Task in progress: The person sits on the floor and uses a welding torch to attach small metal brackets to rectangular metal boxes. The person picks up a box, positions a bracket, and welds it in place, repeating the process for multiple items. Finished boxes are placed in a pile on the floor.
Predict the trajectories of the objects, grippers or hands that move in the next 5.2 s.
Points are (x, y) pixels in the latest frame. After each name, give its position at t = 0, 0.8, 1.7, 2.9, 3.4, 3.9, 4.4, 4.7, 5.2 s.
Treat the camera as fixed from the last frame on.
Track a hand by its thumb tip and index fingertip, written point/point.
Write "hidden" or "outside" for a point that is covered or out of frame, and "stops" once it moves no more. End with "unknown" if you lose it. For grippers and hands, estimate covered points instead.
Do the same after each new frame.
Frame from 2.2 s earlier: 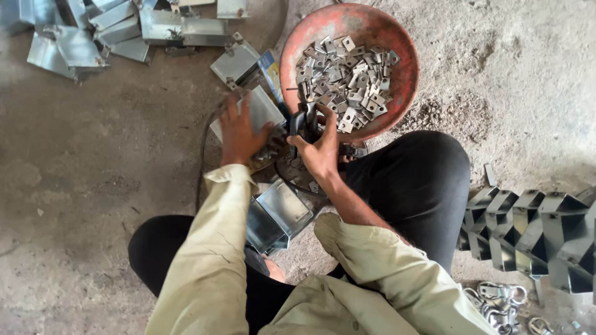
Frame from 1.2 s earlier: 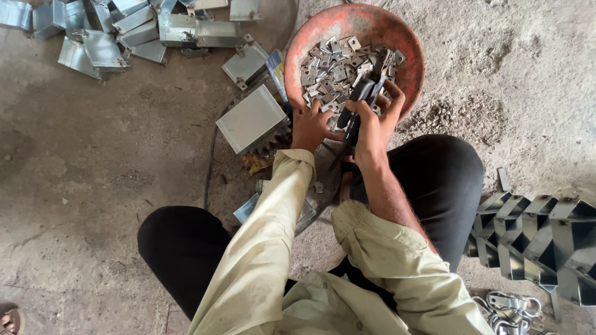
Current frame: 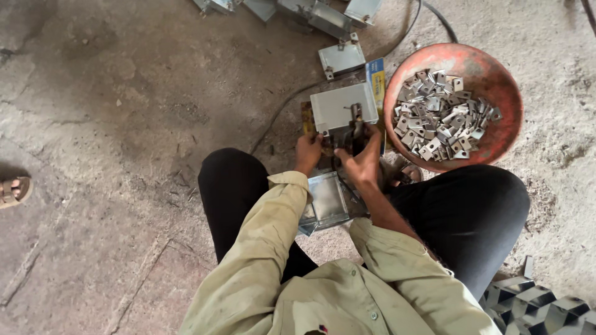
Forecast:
black welding torch: (355, 133) (338, 142) (342, 143) (384, 133) (400, 124) (370, 138) stops
rectangular metal box: (344, 107) (344, 107) (344, 107) (347, 108) (334, 125) (324, 104) (323, 104) stops
small metal bracket: (322, 136) (323, 129) hidden (326, 133) (344, 155) (355, 115) (355, 116) hidden hidden
left hand: (321, 134)/(321, 137) (321, 133)/(319, 136) (321, 136)/(314, 136) (317, 94)/(302, 91) (306, 123)/(315, 126) (316, 125)/(318, 123) (319, 125)/(320, 122) (319, 123)/(319, 120) (319, 125)/(318, 127)
right hand: (338, 149)/(367, 124) (331, 161)/(352, 133) (328, 162)/(347, 135) (381, 137)/(390, 126) (387, 129)/(409, 122) (354, 153)/(376, 126) stops

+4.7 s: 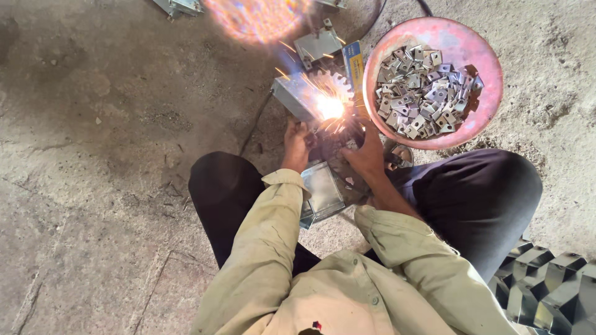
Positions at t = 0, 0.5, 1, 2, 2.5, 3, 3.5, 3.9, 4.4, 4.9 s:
black welding torch: (352, 132) (353, 132) (351, 127) (466, 96) (475, 98) (453, 118) (395, 122) (385, 123) (363, 136) (344, 142)
rectangular metal box: (304, 99) (303, 98) (303, 98) (336, 100) (344, 105) stops
small metal bracket: hidden hidden hidden hidden hidden (351, 146) (318, 138) (330, 138) (321, 135) (324, 132)
left hand: (305, 122)/(305, 119) (305, 124)/(305, 125) (302, 124)/(302, 126) (349, 118)/(353, 122) (399, 111)/(399, 103) (360, 148)/(353, 138) (326, 140)/(323, 135) (325, 138)/(313, 134) (319, 137)/(318, 140) (321, 134)/(319, 136)
right hand: (342, 149)/(357, 120) (342, 149)/(358, 120) (342, 149)/(358, 119) (454, 103)/(481, 95) (470, 103)/(491, 98) (451, 110)/(476, 105) (388, 128)/(406, 114) (378, 132)/(395, 117) (343, 154)/(367, 131) (331, 160)/(356, 134)

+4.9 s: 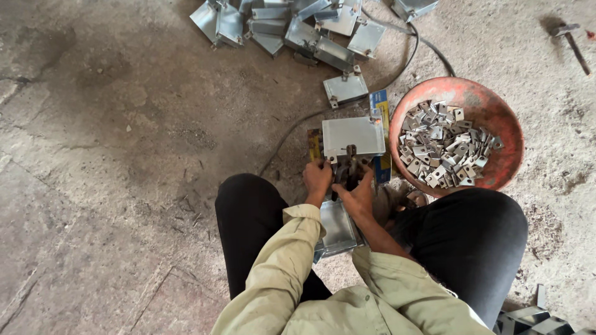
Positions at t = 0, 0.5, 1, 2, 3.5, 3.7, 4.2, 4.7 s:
black welding torch: (349, 171) (346, 169) (345, 166) (341, 167) (383, 157) (391, 161) (401, 162) (417, 158)
rectangular metal box: (353, 137) (353, 137) (353, 137) (353, 137) (353, 137) (353, 137) (351, 141) (361, 146)
small metal bracket: (332, 159) (332, 158) (331, 158) (331, 158) (331, 157) (333, 155) (331, 171) (359, 181)
left hand: (328, 160)/(325, 162) (328, 160)/(325, 160) (327, 160)/(324, 167) (328, 160)/(327, 161) (328, 157)/(325, 158) (328, 156)/(324, 156) (322, 118)/(312, 119) (331, 150)/(336, 149)
right hand: (334, 186)/(361, 165) (333, 186)/(356, 164) (332, 184)/(357, 161) (330, 186)/(355, 163) (379, 159)/(383, 149) (397, 159)/(385, 161) (398, 170)/(400, 161) (402, 166)/(428, 157)

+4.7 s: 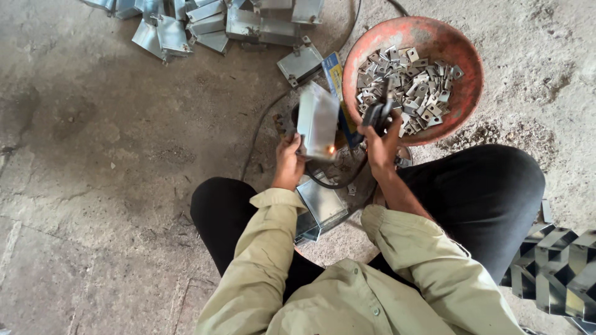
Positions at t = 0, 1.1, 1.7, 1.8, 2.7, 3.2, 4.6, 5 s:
black welding torch: (377, 114) (332, 133) (333, 136) (334, 136) (337, 136) (359, 126) (354, 118) (369, 123)
rectangular metal box: (318, 122) (280, 116) (279, 115) (279, 114) (279, 115) (279, 119) hidden hidden
left hand: (295, 135)/(301, 132) (290, 134)/(291, 135) (291, 135)/(290, 130) (291, 135)/(290, 129) (290, 138)/(291, 136) (295, 133)/(292, 128) (325, 234)/(322, 234) (284, 191)/(279, 186)
right hand: (364, 127)/(388, 110) (326, 155)/(337, 123) (325, 155)/(338, 125) (325, 156)/(339, 126) (327, 150)/(344, 121) (345, 136)/(366, 118) (348, 132)/(365, 112) (360, 129)/(377, 122)

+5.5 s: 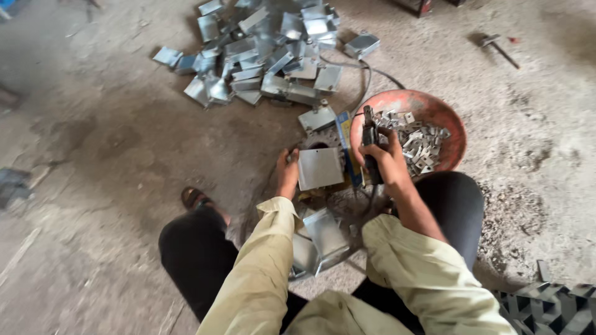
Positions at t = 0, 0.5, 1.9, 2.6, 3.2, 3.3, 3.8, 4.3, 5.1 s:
black welding torch: (371, 141) (391, 102) (355, 138) (311, 172) (308, 170) (308, 170) (310, 170) (307, 170) (307, 174)
rectangular metal box: (320, 168) (317, 137) (308, 141) stops
left hand: (296, 151)/(288, 149) (329, 156)/(314, 124) (290, 166)/(285, 169) (293, 166)/(296, 171) (293, 163)/(294, 170) (291, 163)/(294, 168) (293, 164)/(294, 168) (293, 165)/(296, 169) (298, 170)/(295, 170)
right hand: (366, 147)/(375, 129) (385, 107)/(399, 90) (350, 138)/(355, 133) (303, 187)/(319, 167) (302, 185)/(316, 165) (303, 185)/(316, 165) (302, 187)/(318, 166) (300, 187)/(316, 168) (300, 187)/(312, 166)

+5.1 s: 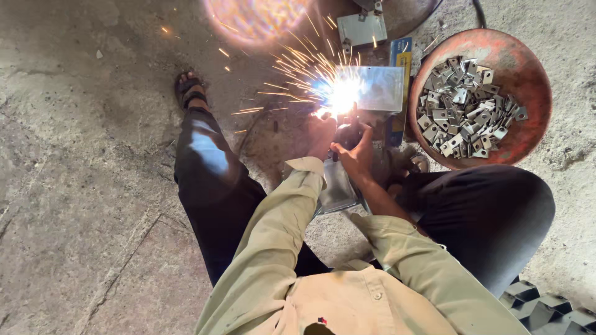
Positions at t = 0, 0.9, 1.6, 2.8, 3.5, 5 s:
black welding torch: (347, 130) (362, 123) (374, 138) (446, 145) (446, 137) (477, 131)
rectangular metal box: (370, 88) (370, 88) (370, 88) (358, 89) (363, 165) (371, 171)
small metal bracket: hidden (338, 114) (335, 110) (324, 121) hidden hidden
left hand: (331, 115)/(326, 112) (333, 114)/(331, 115) (317, 112)/(319, 116) (316, 64)/(313, 66) (340, 144)/(329, 136) (408, 197)/(407, 190)
right hand: (333, 144)/(357, 123) (345, 137)/(369, 120) (376, 144)/(379, 128) (432, 167)/(442, 146) (432, 161)/(430, 147) (469, 145)/(491, 125)

